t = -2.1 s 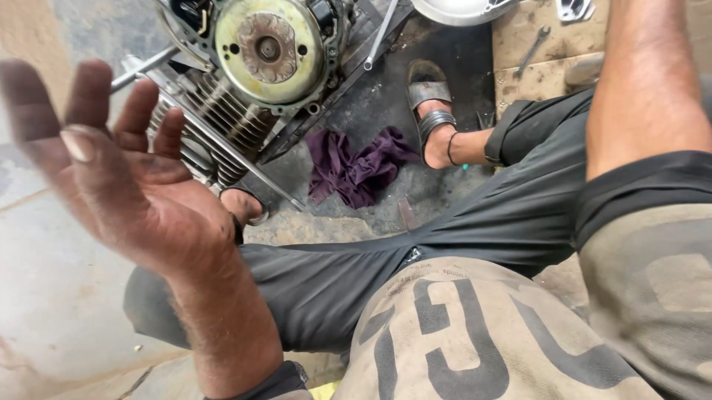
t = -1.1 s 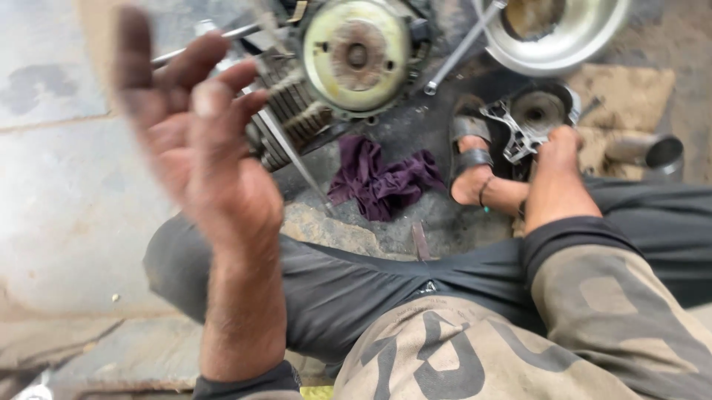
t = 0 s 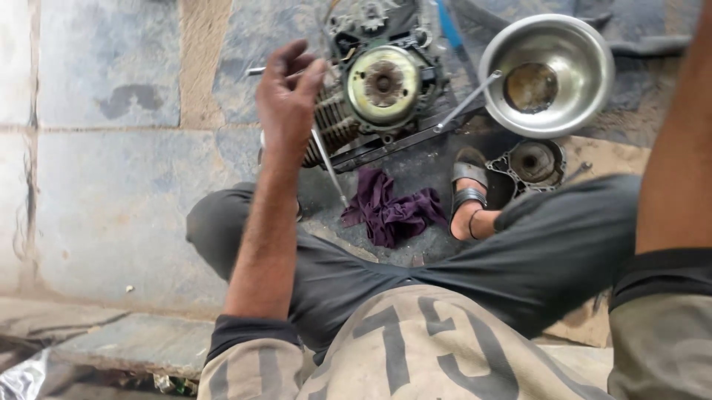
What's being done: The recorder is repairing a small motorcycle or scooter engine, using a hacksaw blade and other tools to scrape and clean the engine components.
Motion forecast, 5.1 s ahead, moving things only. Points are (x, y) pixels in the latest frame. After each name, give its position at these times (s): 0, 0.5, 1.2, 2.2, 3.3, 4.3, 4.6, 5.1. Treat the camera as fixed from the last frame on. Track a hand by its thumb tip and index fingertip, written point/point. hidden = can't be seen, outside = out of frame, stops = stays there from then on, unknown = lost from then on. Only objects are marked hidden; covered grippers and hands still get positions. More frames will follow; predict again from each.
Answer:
round metal flywheel rotor: (383, 83) (383, 83) (403, 68) (405, 75) (391, 73) (406, 72) stops
left hand: (320, 66)/(305, 44) (389, 87)/(354, 33) (410, 120)/(361, 46) (306, 43)/(263, 47) (311, 42)/(274, 41) (421, 125)/(387, 45) (429, 127)/(390, 48) (444, 120)/(395, 66)
right hand: (462, 30)/(472, 2) (478, 60)/outside (435, 137)/(434, 49) (414, 131)/(412, 55) (404, 123)/(393, 54) (437, 133)/(433, 39) (420, 139)/(435, 49) (427, 115)/(413, 52)

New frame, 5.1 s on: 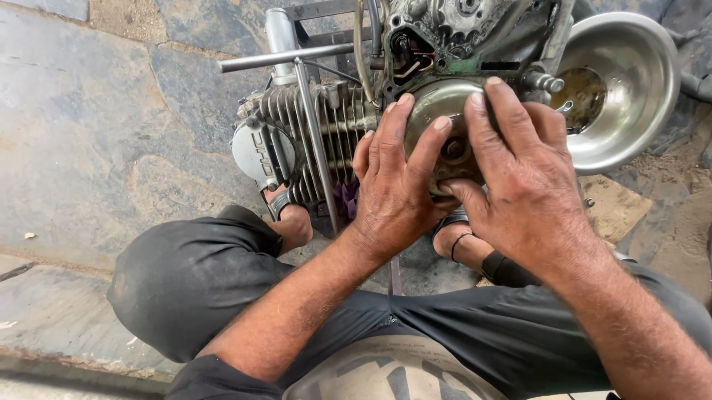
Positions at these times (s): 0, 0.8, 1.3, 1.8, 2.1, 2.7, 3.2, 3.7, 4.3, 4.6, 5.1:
round metal flywheel rotor: (454, 139) (452, 148) (444, 120) (443, 121) (449, 126) (445, 123) (448, 120) (455, 119) stops
left hand: (473, 193)/(443, 126) (429, 205)/(396, 116) (358, 135)/(310, 81) (357, 137)/(317, 82) (358, 141)/(323, 92) (384, 141)/(368, 101) (417, 137)/(402, 97) (430, 145)/(414, 99) (443, 160)/(414, 100) (442, 164)/(413, 105) (439, 166)/(416, 112)
right hand: (456, 187)/(474, 104) (452, 195)/(468, 113) (398, 154)/(440, 82) (421, 175)/(401, 112) (425, 177)/(406, 122) (419, 155)/(427, 94) (449, 190)/(498, 103) (441, 183)/(491, 93) (439, 171)/(472, 90) (446, 171)/(465, 99) (463, 190)/(438, 104)

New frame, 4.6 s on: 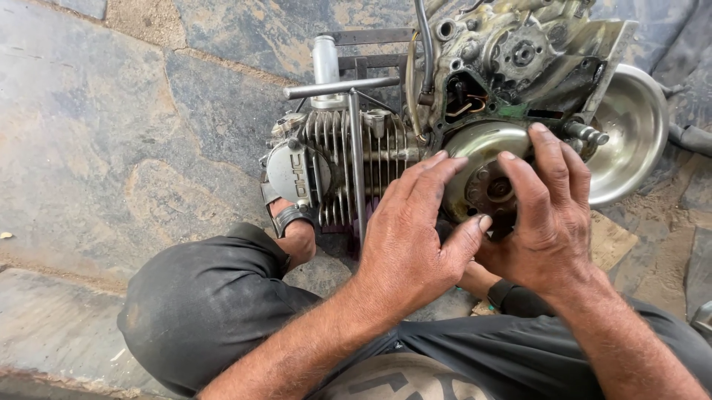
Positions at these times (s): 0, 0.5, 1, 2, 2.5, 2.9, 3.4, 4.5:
round metal flywheel rotor: (495, 178) (495, 181) (491, 176) (496, 181) (500, 179) (493, 177) (474, 171) (472, 170)
left hand: (482, 226)/(455, 159) (477, 226)/(457, 165) (484, 234)/(460, 164) (411, 160)/(424, 114) (415, 149)/(420, 118) (421, 158)/(420, 121) (412, 196)/(413, 133) (415, 200)/(413, 136)
right hand: (470, 218)/(508, 158) (484, 239)/(480, 160) (467, 209)/(531, 140) (472, 221)/(524, 137) (477, 222)/(529, 138) (474, 222)/(524, 138) (454, 208)/(497, 141) (439, 201)/(484, 126)

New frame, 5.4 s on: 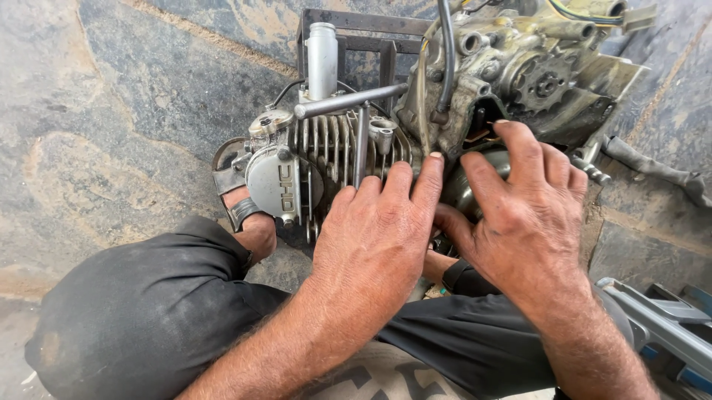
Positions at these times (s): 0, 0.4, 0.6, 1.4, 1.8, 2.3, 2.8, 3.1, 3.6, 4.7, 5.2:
round metal flywheel rotor: (497, 196) (498, 207) (509, 215) (501, 211) (507, 219) (523, 235) (507, 215) (538, 256) (596, 295) (585, 285) (579, 287)
left hand: (411, 226)/(432, 155) (429, 236)/(433, 158) (441, 238)/(436, 160) (413, 181)/(485, 107) (404, 172)/(470, 94) (431, 206)/(504, 147) (456, 255)/(541, 174) (511, 297)/(559, 167) (599, 335)/(570, 163) (628, 313)/(612, 150) (581, 307)/(555, 167)
right hand: (433, 218)/(468, 163) (449, 217)/(489, 171) (477, 230)/(523, 189) (469, 277)/(511, 213) (472, 280)/(512, 215) (503, 284)/(612, 200) (458, 256)/(534, 179) (504, 304)/(591, 230) (541, 345)/(609, 262) (557, 304)/(595, 225) (579, 321)/(620, 247)

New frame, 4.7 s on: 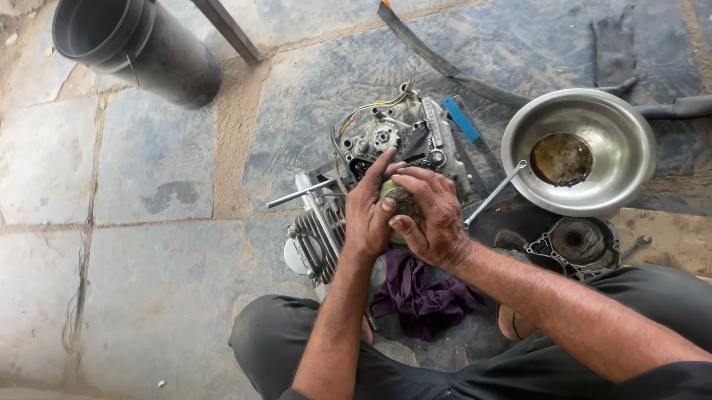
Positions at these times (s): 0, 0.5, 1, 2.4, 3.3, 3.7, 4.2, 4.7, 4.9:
left hand: (389, 198)/(389, 147) (385, 211)/(379, 169) (376, 227)/(359, 188) (363, 233)/(352, 186) (395, 245)/(371, 195) (380, 216)/(365, 176) (377, 216)/(364, 157) (368, 240)/(347, 191) (358, 220)/(349, 174)
right hand: (391, 219)/(396, 177) (395, 219)/(394, 177) (397, 197)/(396, 154) (462, 177)/(452, 141) (451, 183)/(440, 148) (468, 199)/(454, 163) (426, 244)/(417, 199) (457, 181)/(443, 142) (461, 203)/(447, 167)

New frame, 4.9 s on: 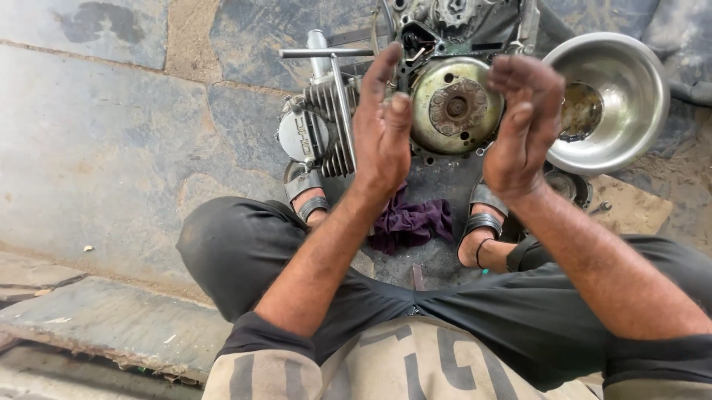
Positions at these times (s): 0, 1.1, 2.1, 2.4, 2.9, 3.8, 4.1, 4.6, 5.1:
left hand: (399, 102)/(383, 48) (469, 151)/(426, 49) (462, 148)/(436, 61) (467, 145)/(428, 75) (475, 146)/(426, 80) (445, 124)/(421, 65) (463, 160)/(417, 83) (463, 185)/(409, 105) (472, 205)/(414, 120)
right hand: (533, 109)/(521, 63) (491, 122)/(505, 87) (450, 175)/(474, 131) (455, 180)/(474, 127) (473, 144)/(477, 116) (457, 160)/(487, 112) (475, 162)/(498, 110) (494, 145)/(488, 86) (499, 117)/(479, 82)

